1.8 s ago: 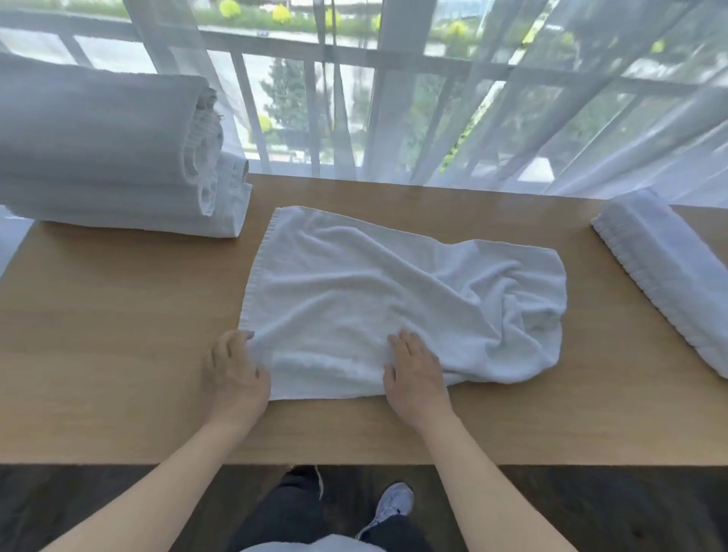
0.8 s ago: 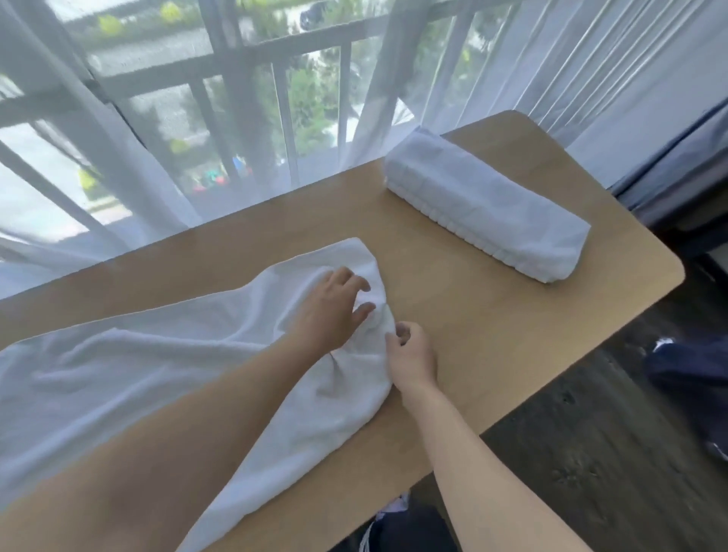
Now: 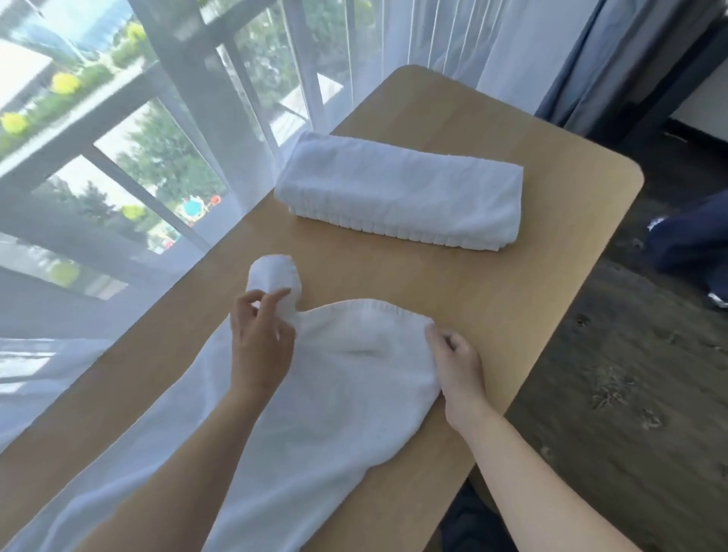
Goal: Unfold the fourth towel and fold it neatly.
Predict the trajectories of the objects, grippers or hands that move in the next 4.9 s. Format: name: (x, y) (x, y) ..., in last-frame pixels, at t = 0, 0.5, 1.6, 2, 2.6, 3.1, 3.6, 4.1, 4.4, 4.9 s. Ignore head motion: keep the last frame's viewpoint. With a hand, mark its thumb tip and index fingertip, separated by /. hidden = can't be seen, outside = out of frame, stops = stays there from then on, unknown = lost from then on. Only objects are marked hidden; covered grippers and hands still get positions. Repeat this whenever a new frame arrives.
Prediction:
white hand towel: (256, 444) (279, 403) (269, 419) (238, 472) (251, 430) (268, 395) (267, 393) (272, 405) (253, 443) (236, 477)
white towel folded into a narrow bundle: (400, 191) (400, 191) (400, 191) (400, 191) (404, 189) (379, 160) (355, 136) stops
left hand: (277, 323)/(286, 292) (358, 300)/(332, 265) (305, 338)/(273, 318) (279, 404)/(241, 382) (355, 330)/(322, 305) (366, 305)/(333, 280) (364, 306)/(331, 276) (363, 304)/(333, 276) (352, 304)/(335, 289) (295, 394)/(261, 369)
right hand: (428, 334)/(425, 347) (450, 327)/(463, 320) (461, 333)/(471, 294) (338, 328)/(328, 305) (385, 228)/(359, 187) (391, 194)/(354, 175) (380, 167)/(349, 155) (383, 174)/(347, 147) (373, 280)/(355, 256) (363, 329)/(356, 300)

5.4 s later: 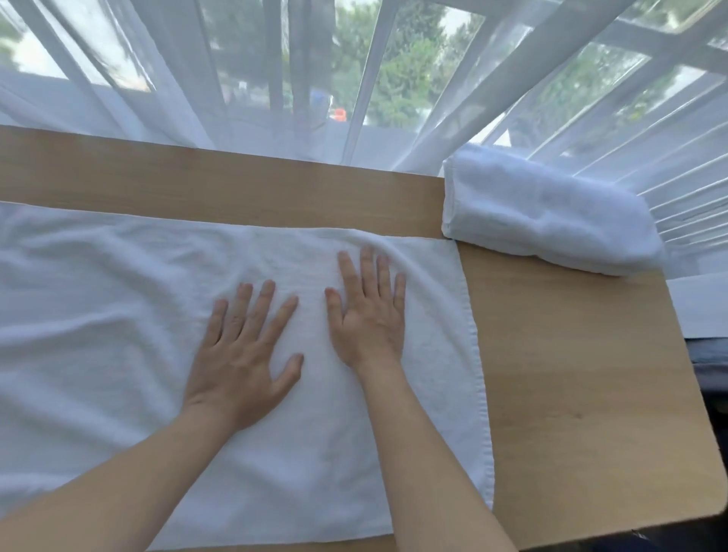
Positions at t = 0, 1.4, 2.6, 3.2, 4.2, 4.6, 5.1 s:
white hand towel: (199, 353) (234, 357) (202, 359) (176, 388) (204, 365) (206, 373) (183, 378)
left hand: (294, 356)/(286, 297) (293, 352)/(286, 295) (290, 355)/(284, 301) (124, 457)/(129, 395) (79, 231)/(78, 190) (71, 404)/(65, 344) (73, 416)/(79, 358)
right hand: (334, 289)/(348, 252) (448, 421)/(472, 387) (354, 336)/(375, 298) (159, 400)/(184, 349) (167, 404)/(197, 349) (167, 402)/(198, 347) (161, 401)/(193, 348)

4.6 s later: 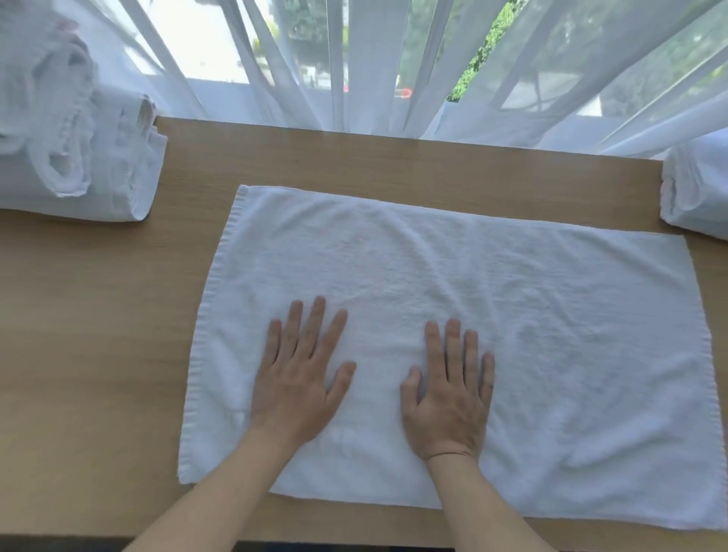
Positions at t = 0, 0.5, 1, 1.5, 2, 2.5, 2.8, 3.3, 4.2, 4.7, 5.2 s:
white hand towel: (455, 347) (442, 350) (456, 355) (446, 350) (443, 345) (430, 344) (430, 342) (439, 342) (448, 356) (538, 337) (536, 355)
left hand: (345, 363)/(335, 312) (360, 373)/(353, 325) (283, 390)/(268, 339) (411, 341)/(401, 295) (411, 342)/(399, 296) (412, 344)/(402, 294) (416, 345)/(404, 294) (411, 343)/(402, 294) (529, 377)/(557, 354) outside/(678, 245) (709, 242)/(695, 259)
right hand: (418, 369)/(439, 323) (419, 368)/(437, 324) (421, 368)/(439, 324) (441, 365)/(446, 326) (535, 259)/(549, 226) (514, 390)/(533, 348) (653, 398)/(683, 370) (578, 271)/(588, 239) (705, 456)/(719, 430) (718, 449)/(704, 453) (705, 407)/(681, 399)

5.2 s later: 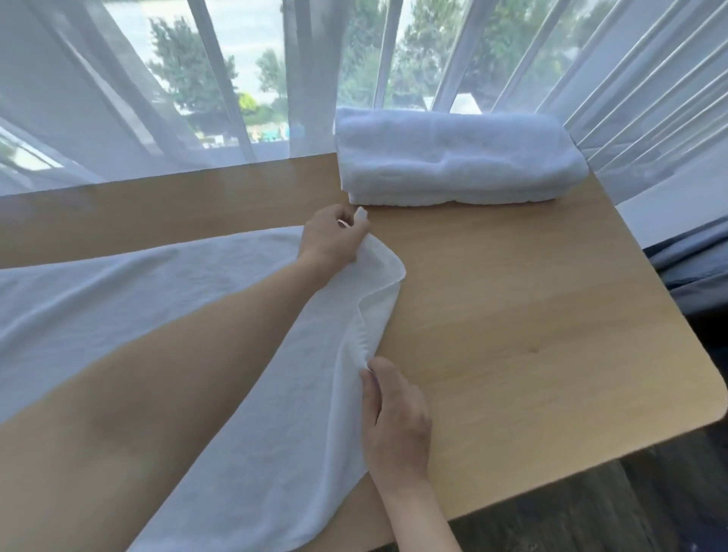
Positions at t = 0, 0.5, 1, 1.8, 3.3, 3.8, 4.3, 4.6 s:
white hand towel: (171, 376) (9, 436) outside outside outside (10, 365) outside outside
left hand: (363, 212)/(358, 231) (9, 237)/(18, 240) outside outside (7, 370)/(2, 317) (3, 359)/outside outside/(5, 310) outside
right hand: (370, 371)/(367, 369) (37, 456)/(67, 459) outside outside outside/(18, 290) (94, 242)/(117, 205) (4, 386)/(37, 337) (77, 402)/(112, 348)

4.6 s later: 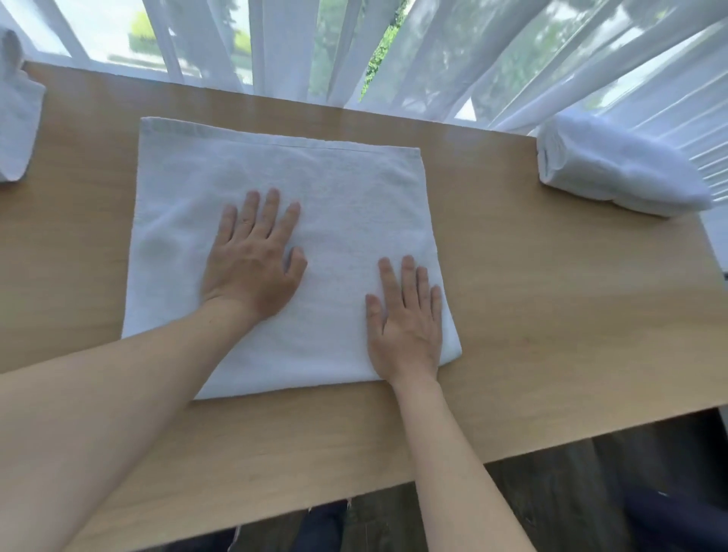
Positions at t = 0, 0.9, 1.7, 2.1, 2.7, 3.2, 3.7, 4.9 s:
white hand towel: (290, 250) (297, 255) (293, 245) (291, 254) (292, 267) (286, 233) (291, 185) (290, 186)
left hand: (295, 247)/(289, 203) (222, 265)/(234, 221) (212, 164)/(219, 130) (200, 344)/(197, 293) (152, 396)/(161, 372) (150, 245)/(147, 255) (143, 98)/(146, 138) (277, 182)/(260, 134)
right hand: (375, 295)/(390, 258) (264, 296)/(286, 258) (263, 296)/(288, 256) (268, 292)/(286, 256) (327, 391)/(335, 349) (399, 302)/(413, 309) (381, 144)/(401, 155) (327, 178)/(336, 142)

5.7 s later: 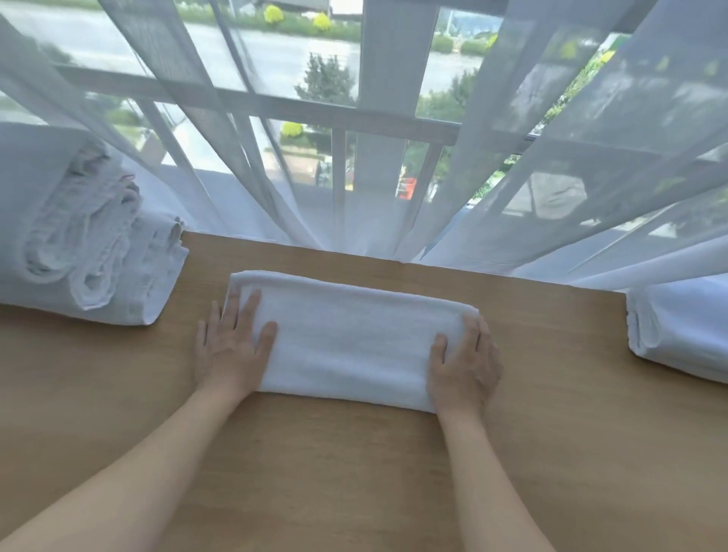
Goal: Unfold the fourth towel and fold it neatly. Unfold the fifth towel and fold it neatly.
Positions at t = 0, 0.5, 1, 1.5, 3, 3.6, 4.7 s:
white hand towel: (350, 339) (341, 332) outside outside outside outside outside
left hand: (269, 323)/(252, 290) (291, 312)/(269, 307) outside outside outside outside outside
right hand: (444, 339)/(470, 320) (414, 323)/(415, 339) (199, 208)/(189, 224) outside (2, 124)/(27, 92) outside outside/(35, 235)

